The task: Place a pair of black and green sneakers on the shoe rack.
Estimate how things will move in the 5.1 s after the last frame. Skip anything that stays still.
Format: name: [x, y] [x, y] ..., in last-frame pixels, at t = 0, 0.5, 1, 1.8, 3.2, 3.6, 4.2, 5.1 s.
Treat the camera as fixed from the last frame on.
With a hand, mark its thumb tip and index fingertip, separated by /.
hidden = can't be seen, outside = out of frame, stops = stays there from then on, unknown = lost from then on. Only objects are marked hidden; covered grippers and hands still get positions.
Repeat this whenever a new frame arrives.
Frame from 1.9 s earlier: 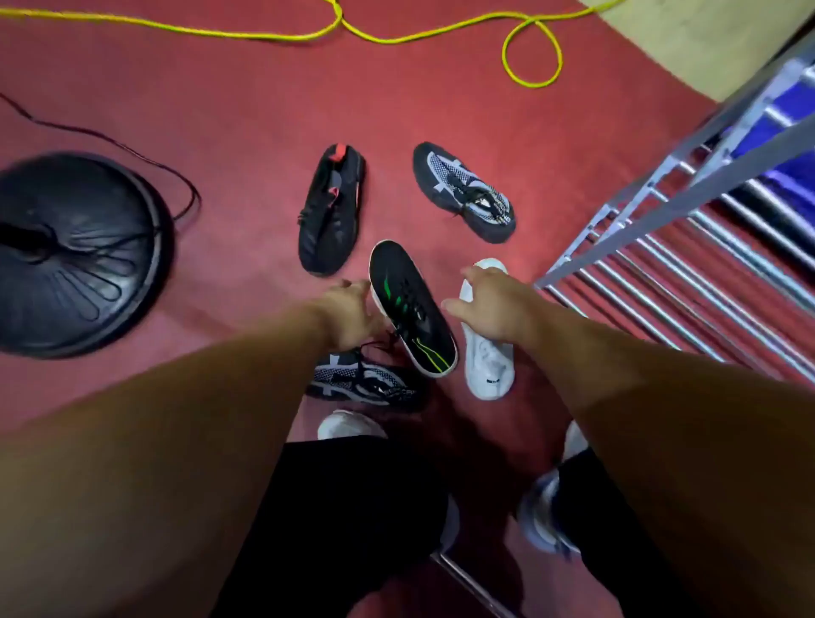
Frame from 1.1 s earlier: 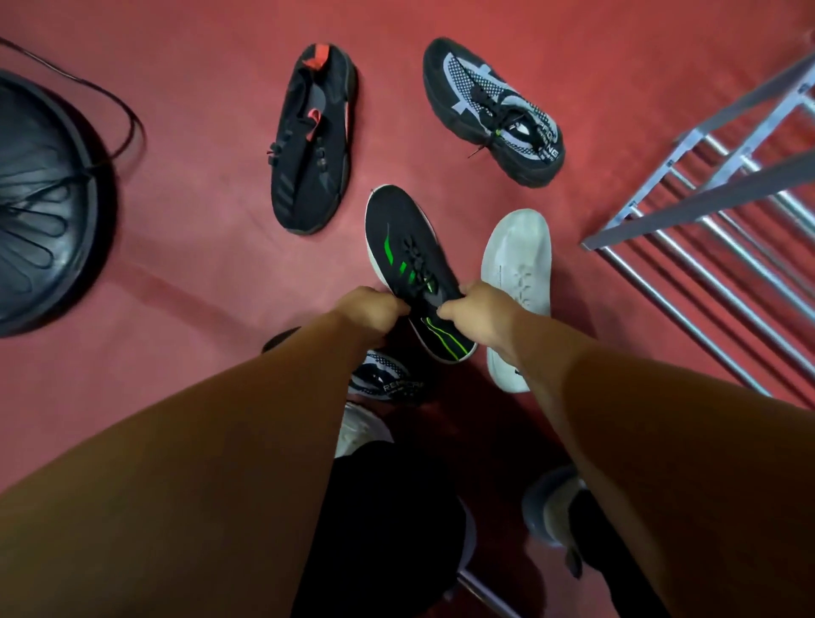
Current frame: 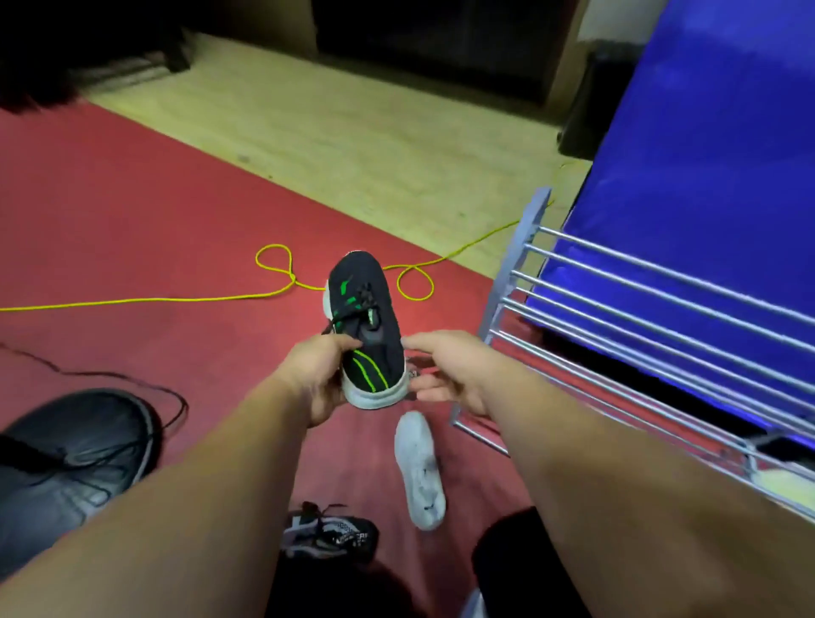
black sneaker with green stripes: [365, 329] [597, 245] outside outside outside outside outside outside
left hand: [358, 350]/[370, 344] [573, 265]/[579, 260] outside outside outside outside outside outside
right hand: [399, 343]/[398, 356] [760, 261]/[721, 293] outside outside outside outside outside outside

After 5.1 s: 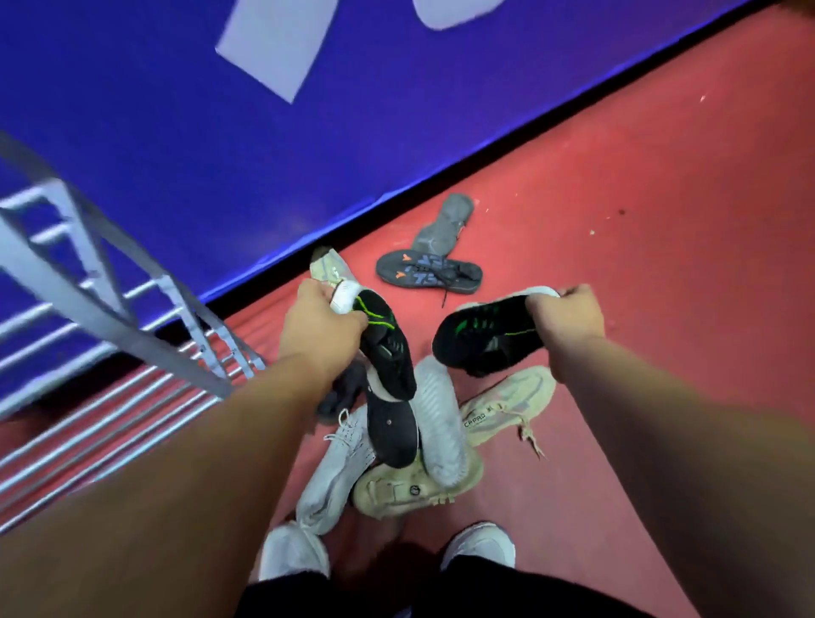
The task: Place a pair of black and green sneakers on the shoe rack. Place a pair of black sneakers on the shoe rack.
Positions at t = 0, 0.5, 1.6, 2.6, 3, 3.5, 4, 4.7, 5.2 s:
black sneaker with green stripes: [381, 342] outside outside outside outside outside outside outside outside
black sneaker with green stripes: [494, 333] [553, 207] outside outside outside outside outside outside outside

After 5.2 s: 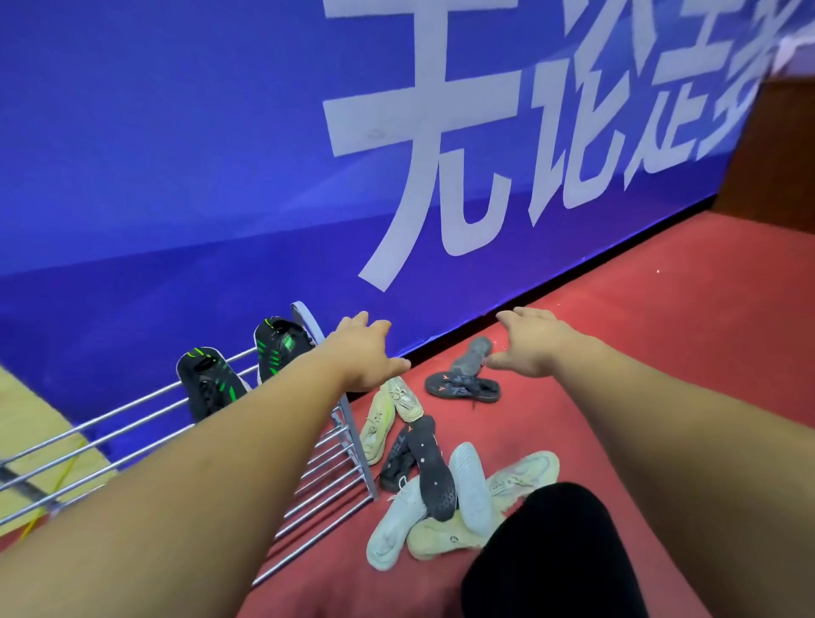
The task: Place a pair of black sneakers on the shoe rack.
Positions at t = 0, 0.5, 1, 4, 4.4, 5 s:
black sneaker with blue lettering and orange marks: [399, 459] [399, 459] [399, 459] [410, 446] [418, 434] [440, 406]
left hand: [409, 360]/[382, 318] [417, 396]/[398, 367] [420, 452]/[409, 441] [402, 469]/[395, 477] [407, 447]/[406, 444] [424, 406]/[417, 395]
right hand: [484, 359]/[503, 323] [481, 396]/[499, 366] [448, 458]/[458, 439] [445, 447]/[438, 447] [444, 444]/[433, 450] [452, 395]/[452, 407]

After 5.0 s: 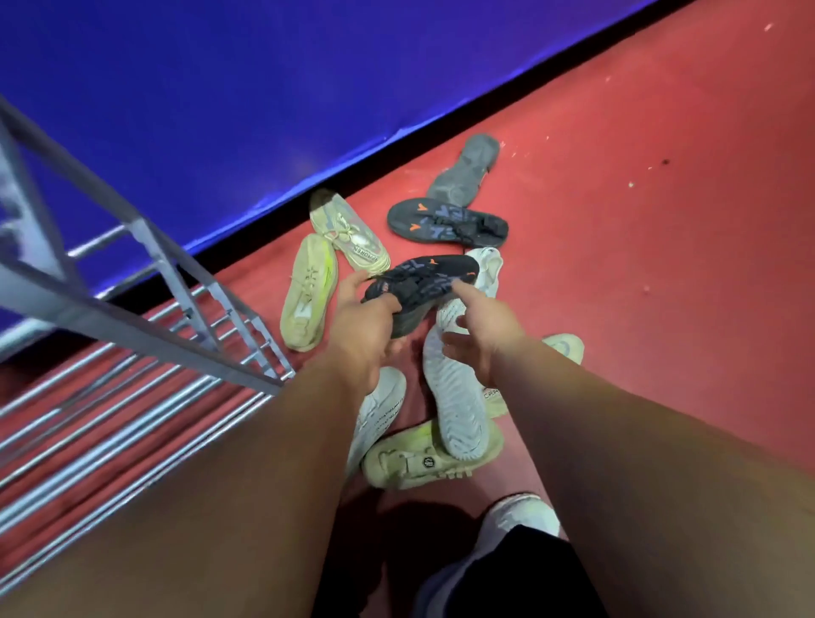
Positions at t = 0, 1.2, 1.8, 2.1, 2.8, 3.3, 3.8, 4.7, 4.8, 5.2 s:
black sneaker with blue lettering and orange marks: [420, 287] [436, 252] [439, 268] [438, 272] [411, 269] [434, 280] hidden hidden hidden hidden
black sneaker with blue lettering and orange marks: [447, 224] [447, 224] [445, 227] [445, 226] [461, 237] [522, 256] hidden hidden hidden hidden
left hand: [394, 305]/[378, 276] [387, 227]/[384, 231] [392, 244]/[383, 248] [391, 250]/[382, 254] [372, 246]/[367, 261] [434, 232]/[416, 247] unknown
right hand: [450, 279]/[447, 298] [503, 236]/[504, 233] [480, 231]/[508, 228] [480, 235]/[495, 235] [486, 241]/[490, 245] [562, 240]/[566, 246] unknown

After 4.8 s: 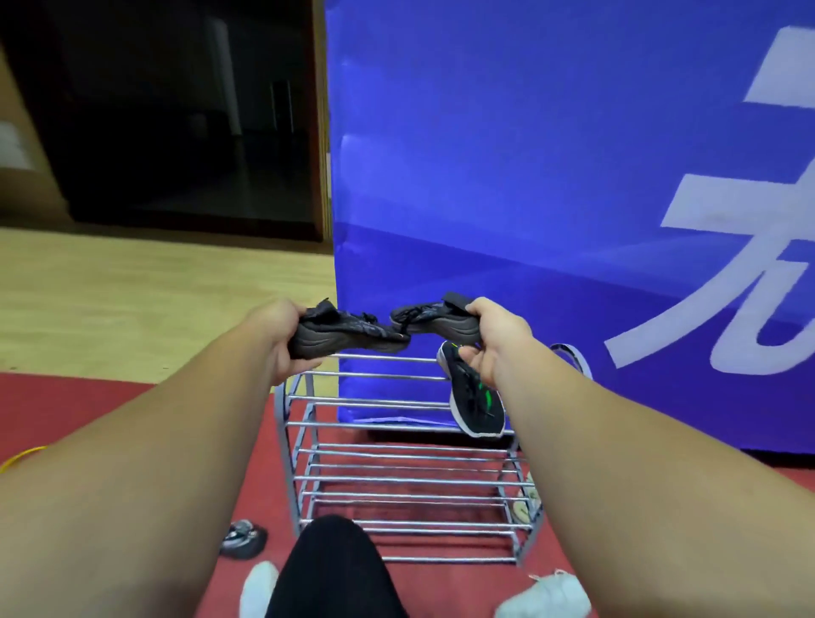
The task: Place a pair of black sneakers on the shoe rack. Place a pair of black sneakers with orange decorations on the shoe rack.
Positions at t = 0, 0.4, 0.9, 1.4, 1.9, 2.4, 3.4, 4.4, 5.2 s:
black sneaker with blue lettering and orange marks: [346, 331] [336, 349] [341, 366] [340, 371] [338, 374] [339, 377] [536, 447] stops
black sneaker with blue lettering and orange marks: [438, 320] [413, 358] [391, 376] [396, 377] [397, 383] [397, 385] hidden hidden hidden
left hand: [311, 320]/[324, 321] [321, 362]/[329, 358] [341, 394]/[346, 399] [330, 405]/[337, 408] [331, 409]/[339, 412] [327, 417]/[336, 420] [533, 320]/[515, 319] [734, 458]/[731, 452] [655, 511]/[645, 504]
right hand: [463, 311]/[465, 319] [423, 351]/[430, 360] [384, 394]/[387, 403] [393, 398]/[396, 406] [387, 410]/[391, 420] [386, 415]/[388, 431] [671, 387]/[674, 400] outside [717, 556]/[719, 566]

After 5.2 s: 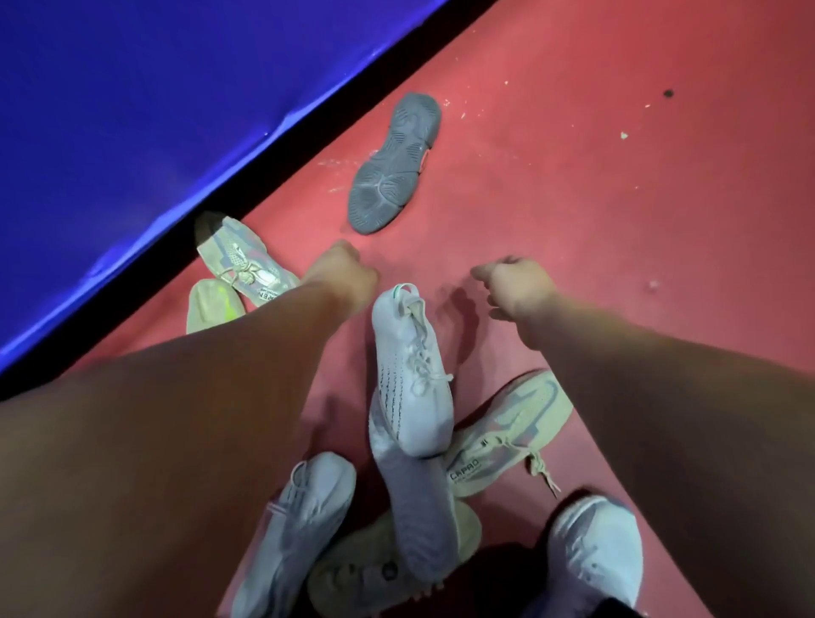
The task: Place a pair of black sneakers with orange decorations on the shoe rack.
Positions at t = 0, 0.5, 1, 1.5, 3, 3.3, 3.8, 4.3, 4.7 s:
black sneaker with orange heel tab and gray sole: [395, 163] [395, 161] [403, 155] [431, 223] hidden hidden hidden hidden outside
left hand: [365, 274]/[354, 261] [373, 220]/[367, 223] [392, 192]/[384, 193] [419, 288]/[409, 271] unknown
right hand: [474, 273]/[482, 276] [451, 280]/[457, 248] [438, 291]/[460, 250] [460, 233]/[457, 272] unknown

